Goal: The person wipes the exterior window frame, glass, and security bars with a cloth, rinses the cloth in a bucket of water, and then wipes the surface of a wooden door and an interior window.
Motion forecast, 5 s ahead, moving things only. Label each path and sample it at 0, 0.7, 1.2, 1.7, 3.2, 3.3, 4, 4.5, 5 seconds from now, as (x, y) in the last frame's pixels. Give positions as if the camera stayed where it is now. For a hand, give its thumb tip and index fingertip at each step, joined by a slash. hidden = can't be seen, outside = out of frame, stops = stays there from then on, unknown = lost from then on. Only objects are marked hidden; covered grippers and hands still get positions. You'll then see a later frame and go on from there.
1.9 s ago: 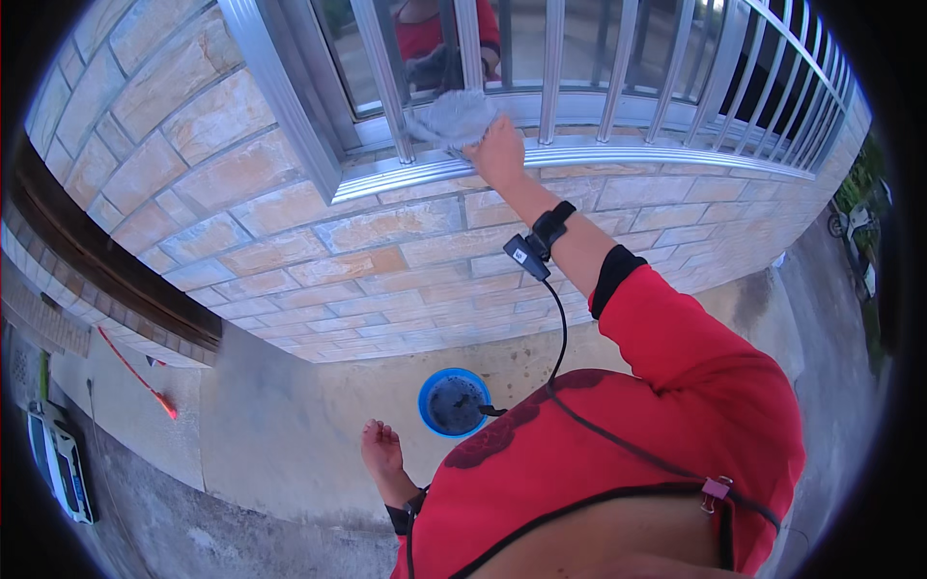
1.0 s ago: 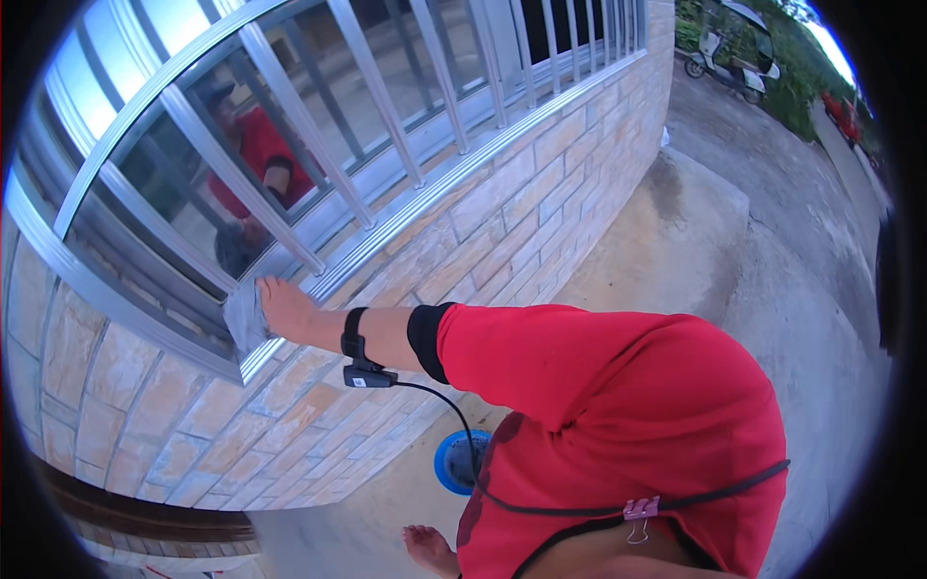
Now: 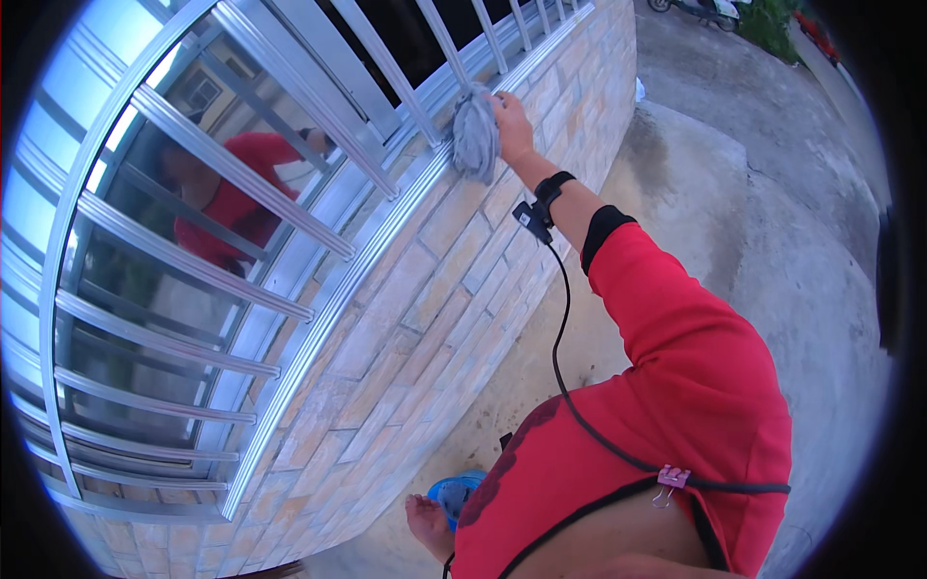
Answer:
grey cleaning cloth: (475, 135) (461, 134) (549, 84) (582, 60) (532, 98) stops
left hand: (404, 498)/(409, 499) (408, 368)/(408, 370) (427, 328)/(427, 329) (499, 243)/(500, 245) (529, 106)/(511, 98) (528, 104)/(511, 98) (519, 103)/(506, 99) (523, 103)/(509, 98) (528, 102)/(510, 95)
right hand: (491, 118)/(484, 96) (480, 151)/(469, 130) (546, 90)/(551, 72) (576, 53)/(576, 52) (521, 54)/(511, 55) (521, 55)/(510, 56) (513, 44)/(509, 46) (524, 49)/(514, 54) (526, 52)/(514, 54)

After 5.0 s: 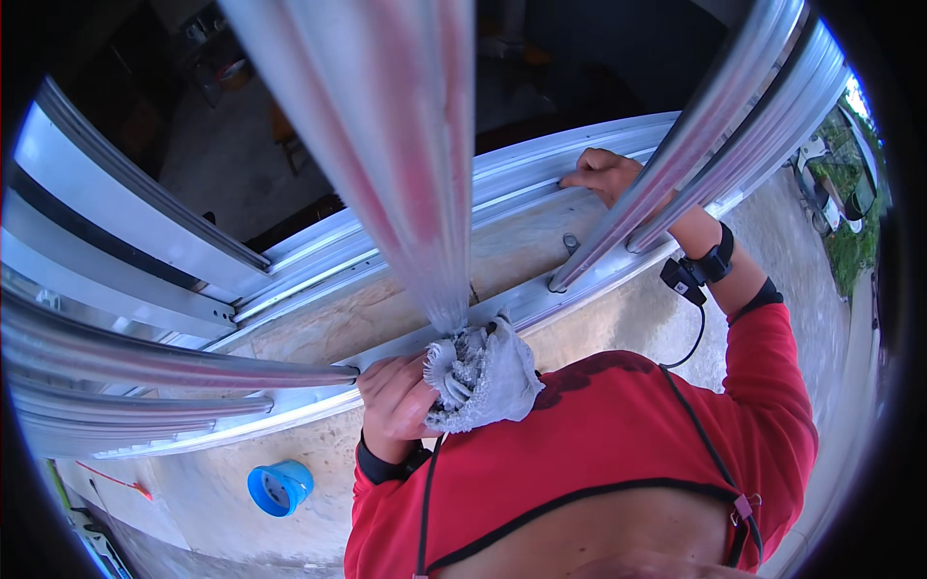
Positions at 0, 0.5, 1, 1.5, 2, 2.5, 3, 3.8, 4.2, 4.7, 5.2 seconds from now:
grey cleaning cloth: (482, 376) (483, 375) (489, 376) (502, 377) (486, 379) (486, 363) (485, 352) (471, 401) (438, 467) (393, 344) (341, 334)
left hand: (459, 389)/(437, 366) (457, 390)/(442, 367) (454, 396)/(452, 369) (461, 395)/(462, 367) (452, 395)/(448, 371) (456, 383)/(441, 360) (459, 373)/(437, 344) (365, 447)/(371, 429) (305, 496)/(323, 488) (346, 484)/(350, 454) (250, 406)/(243, 401)
right hand: (594, 190)/(573, 178) (587, 185)/(587, 184) (586, 165)/(617, 190) (576, 188)/(616, 208) (591, 182)/(573, 178) (603, 178)/(596, 170) (687, 285)/(682, 265) (540, 332)/(541, 348) (569, 299)/(528, 326) (428, 253)/(400, 183) (272, 299)/(277, 258)

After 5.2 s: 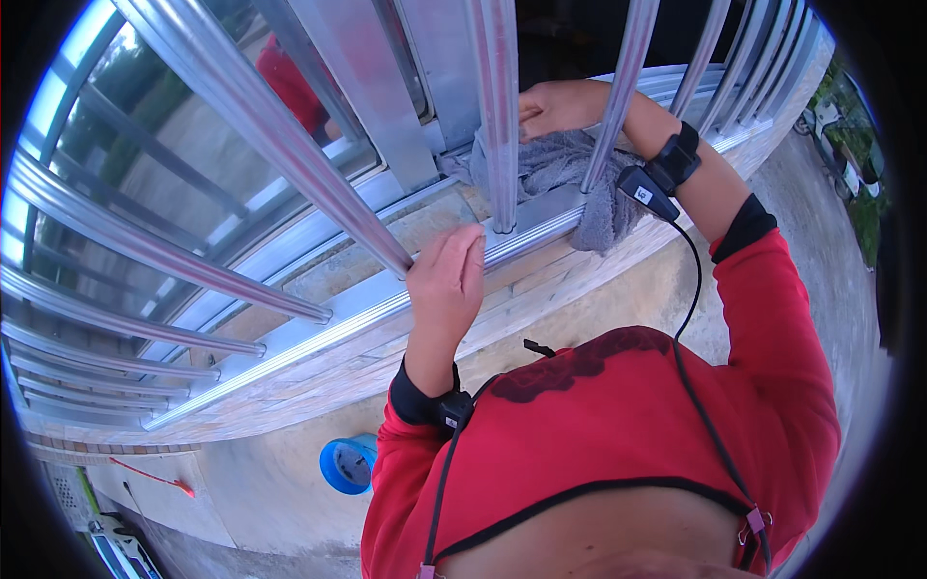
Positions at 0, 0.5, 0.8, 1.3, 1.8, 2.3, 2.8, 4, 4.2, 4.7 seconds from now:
grey cleaning cloth: (562, 171) (561, 181) (568, 182) (566, 185) (565, 183) (602, 187) (599, 169) (606, 177) (587, 184) (620, 163)
left hand: (476, 239)/(474, 229) (493, 260)/(492, 248) (497, 264)/(498, 248) (496, 262)/(497, 247) (489, 255)/(490, 245) (496, 256)/(495, 247) (488, 257)/(488, 246) (588, 147)/(567, 136) (582, 147)/(553, 141) (613, 135)/(597, 121)
right hand: (518, 126)/(495, 116) (501, 176)/(466, 164) (494, 186)/(460, 172) (513, 167)/(492, 157) (516, 171)/(499, 156) (573, 142)/(576, 132) (633, 164)/(623, 149) (735, 140)/(732, 135) (748, 140)/(745, 134) (737, 128)/(737, 128)

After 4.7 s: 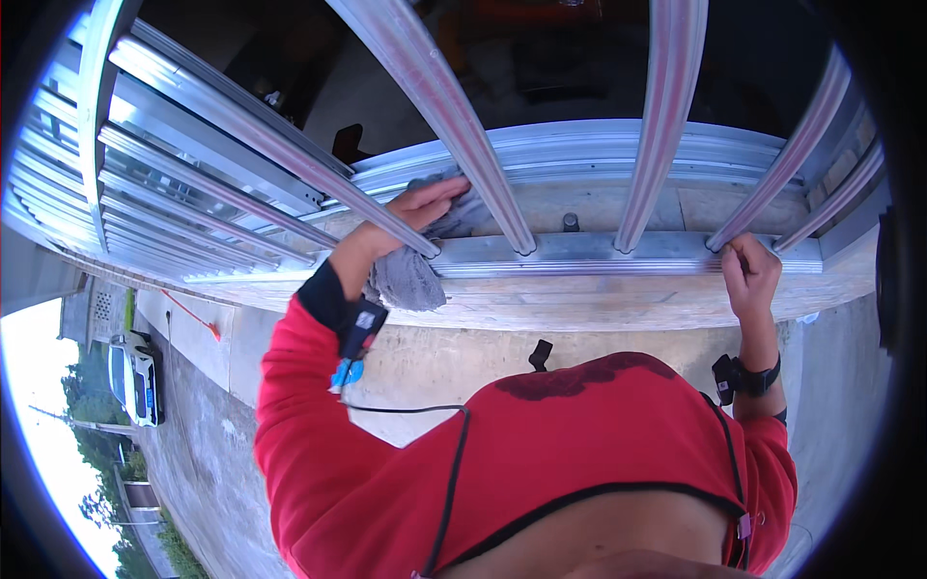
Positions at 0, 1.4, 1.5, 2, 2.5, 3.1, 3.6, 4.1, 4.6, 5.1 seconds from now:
grey cleaning cloth: (417, 243) (521, 167) (545, 176) (571, 182) (563, 175) (626, 186) (643, 181) (654, 178) (643, 194) (688, 184)
left hand: (450, 207)/(463, 183) (516, 170)/(499, 144) (538, 169)/(529, 144) (487, 247)/(492, 232) (542, 161)/(533, 146) (624, 160)/(623, 145) (583, 178)/(581, 161) (659, 126)/(634, 136) (702, 153)/(653, 156) (712, 160)/(696, 147)
right hand: (732, 246)/(732, 248) (707, 272)/(713, 268) (707, 273)/(712, 269) (707, 271)/(711, 265) (710, 281)/(715, 274) (701, 281)/(704, 277) (719, 292)/(724, 285) (785, 312)/(791, 309) (789, 308)/(793, 307) (769, 285)/(773, 283)

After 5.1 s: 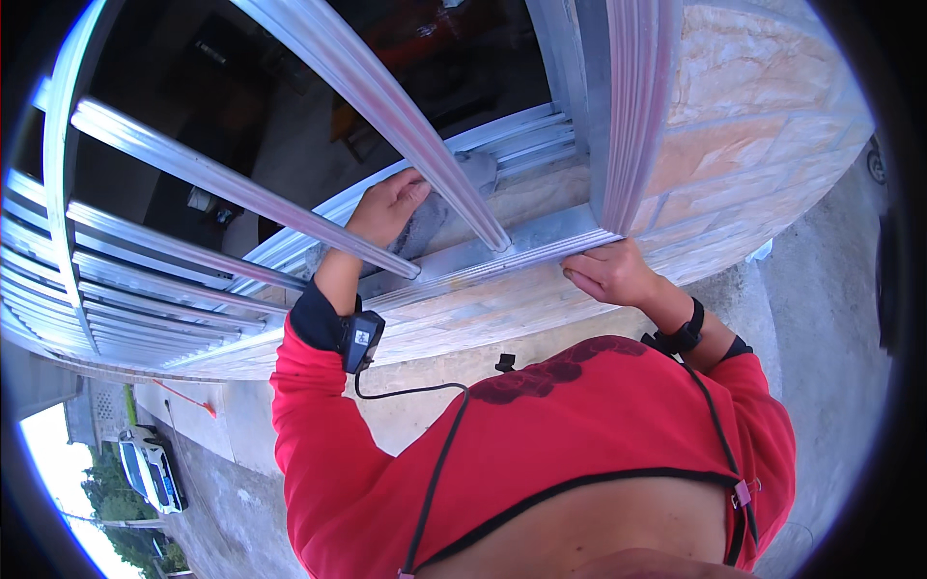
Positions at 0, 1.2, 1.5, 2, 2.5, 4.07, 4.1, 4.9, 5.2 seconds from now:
grey cleaning cloth: (427, 214) (455, 196) (450, 214) (451, 223) (472, 180) (356, 207) (362, 206) (461, 168) (440, 192)
left hand: (424, 188)/(432, 173) (410, 280)/(382, 226) (420, 293)/(385, 240) (325, 298)/(313, 289) (375, 304)/(347, 275) (308, 344)/(300, 343) stops
right hand: (573, 272)/(576, 269) (516, 148)/(508, 117) (510, 165)/(499, 140) (477, 177)/(458, 155) (509, 148)/(506, 131) (351, 248)/(344, 235) (356, 250)/(349, 235) (437, 215)/(453, 194) (387, 304)/(386, 290)

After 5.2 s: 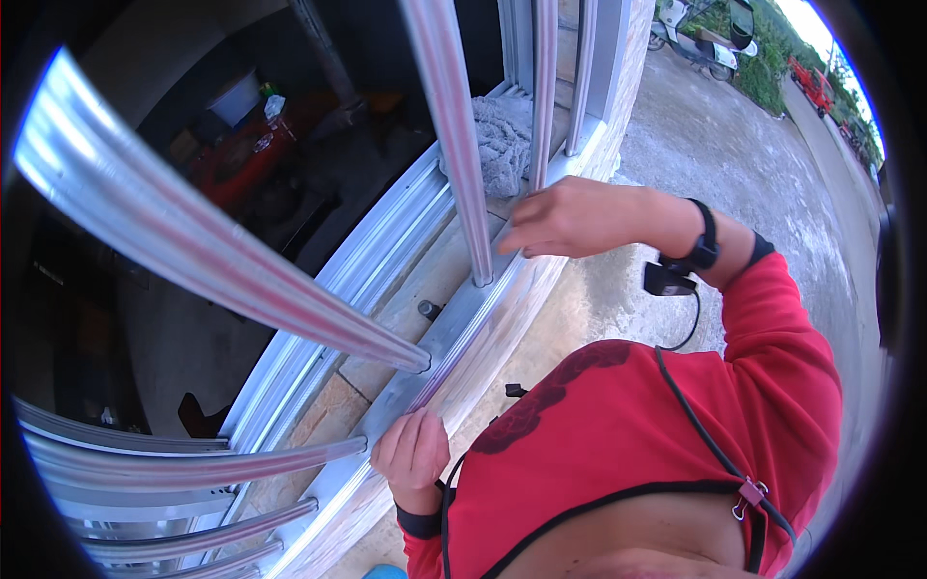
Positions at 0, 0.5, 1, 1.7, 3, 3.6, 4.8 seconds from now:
grey cleaning cloth: (497, 145) (497, 145) (517, 140) (522, 107) (614, 106) (646, 16) outside
left hand: (428, 419)/(428, 415) (433, 364)/(431, 355) (425, 321)/(426, 311) (421, 327)/(423, 320) (453, 339)/(454, 333) (505, 439)/(498, 437) (505, 507)/(499, 507)
right hand: (534, 241)/(518, 235) (601, 114)/(592, 114) (513, 164)/(483, 162) (521, 148)/(505, 139) (654, 107)/(645, 97) outside outside

